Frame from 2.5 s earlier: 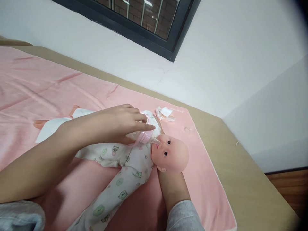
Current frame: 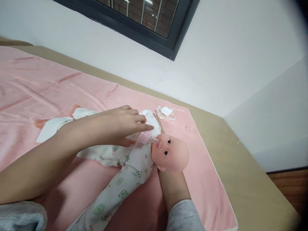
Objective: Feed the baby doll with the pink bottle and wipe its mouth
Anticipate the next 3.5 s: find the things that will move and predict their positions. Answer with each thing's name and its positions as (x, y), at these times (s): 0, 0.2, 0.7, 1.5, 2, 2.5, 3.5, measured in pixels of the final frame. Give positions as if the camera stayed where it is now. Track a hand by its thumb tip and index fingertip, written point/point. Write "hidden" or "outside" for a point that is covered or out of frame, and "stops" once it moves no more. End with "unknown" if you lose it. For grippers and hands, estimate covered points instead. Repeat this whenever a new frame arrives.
pink baby bottle: (141, 137) (142, 136) (142, 137) (142, 136) (142, 136) (142, 137) (122, 96)
baby doll in printed pajamas: (125, 152) (125, 152) (125, 152) (125, 152) (125, 152) (125, 152) (120, 140)
left hand: (132, 136)/(150, 131) (132, 136)/(151, 130) (132, 136)/(151, 131) (134, 135)/(151, 130) (133, 135)/(151, 130) (132, 136)/(151, 131) (120, 102)/(126, 88)
right hand: (165, 171)/(163, 169) (161, 167)/(159, 164) (148, 154)/(151, 154) (160, 167)/(155, 162) (162, 171)/(157, 165) (160, 166)/(157, 163) (168, 173)/(161, 170)

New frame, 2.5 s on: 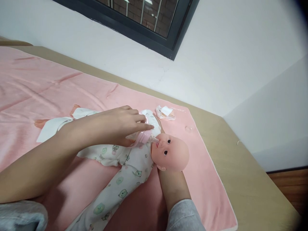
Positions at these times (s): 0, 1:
pink baby bottle: (141, 137) (122, 96)
baby doll in printed pajamas: (125, 152) (120, 140)
left hand: (132, 136)/(151, 131) (120, 102)/(126, 88)
right hand: (160, 166)/(157, 163) (168, 173)/(161, 170)

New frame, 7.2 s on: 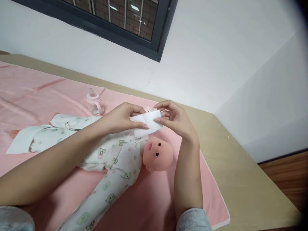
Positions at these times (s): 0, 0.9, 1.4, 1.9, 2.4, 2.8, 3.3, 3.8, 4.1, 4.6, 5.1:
white tissue: (148, 122) (144, 123) (142, 139) (145, 145) (145, 145) (145, 144) (145, 141) (147, 138) (149, 137) (151, 136) (152, 135)
left hand: (150, 128)/(148, 123) (151, 126)/(152, 122) (146, 140)/(139, 142) (144, 147)/(139, 150) (141, 146)/(135, 150) (139, 143)/(133, 147) (139, 140)/(135, 146) (141, 137)/(142, 144) (139, 136)/(148, 144) stops
right hand: (156, 122)/(156, 109) (150, 120)/(150, 99) (161, 120)/(162, 106) (161, 117)/(160, 113) (161, 122)/(161, 121) stops

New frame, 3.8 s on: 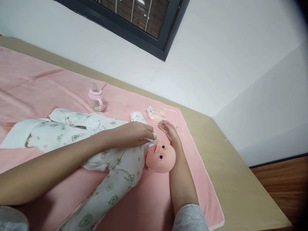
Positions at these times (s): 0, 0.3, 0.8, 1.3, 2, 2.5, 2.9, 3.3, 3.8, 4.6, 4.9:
left hand: (146, 138)/(146, 145) (144, 136)/(152, 145) (146, 136)/(155, 144) (145, 136)/(154, 145) (146, 140)/(153, 149) (146, 138)/(152, 147) (140, 142)/(145, 151) (147, 149)/(146, 153) (148, 147)/(150, 152) (150, 143)/(150, 148) (151, 142)/(150, 146)

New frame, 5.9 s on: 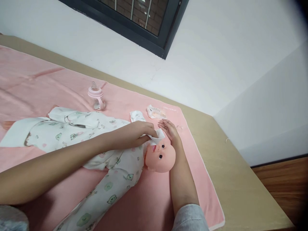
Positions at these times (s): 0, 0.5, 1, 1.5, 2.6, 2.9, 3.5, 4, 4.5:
white tissue: (158, 136) (159, 141) (160, 138) (153, 142) (152, 140) (154, 138) (156, 137) (159, 140) (159, 142)
left hand: (147, 137)/(155, 145) (145, 140)/(155, 149) (146, 138)/(155, 147) (137, 139)/(149, 150) (139, 137)/(152, 147) (143, 136)/(151, 145) (144, 135)/(154, 142) (145, 138)/(157, 147) (145, 139)/(157, 148)

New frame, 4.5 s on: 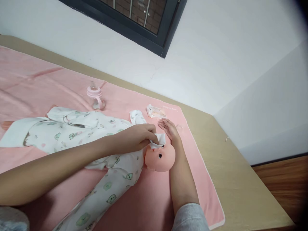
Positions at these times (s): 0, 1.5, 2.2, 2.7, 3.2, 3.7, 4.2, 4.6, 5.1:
pink baby bottle: (96, 96) (96, 96) (96, 96) (96, 96) (96, 96) (94, 97) (97, 87) (124, 92) (140, 111)
white tissue: (159, 141) (140, 117) (168, 118) (159, 111) (160, 111) (160, 111) (160, 111) (160, 111) hidden
clear bottle cap: (180, 128) (180, 128) (180, 128) (180, 128) (178, 123) (180, 127) (181, 127) (180, 112) (153, 102)
left hand: (144, 138)/(156, 148) (136, 115)/(140, 117) (99, 78)/(99, 72) (91, 76)/(84, 68) (91, 94)/(81, 75) (97, 102)/(96, 90) (105, 93)/(98, 78) (129, 100)/(128, 83) (144, 119)/(151, 99)
right hand: (163, 121)/(163, 119) (149, 121)/(141, 124) (172, 116)/(169, 112) (161, 118)/(164, 111) (176, 122)/(174, 117) (178, 128)/(185, 124) (177, 126)/(186, 123) (177, 109)/(182, 109) (152, 111)/(163, 90)

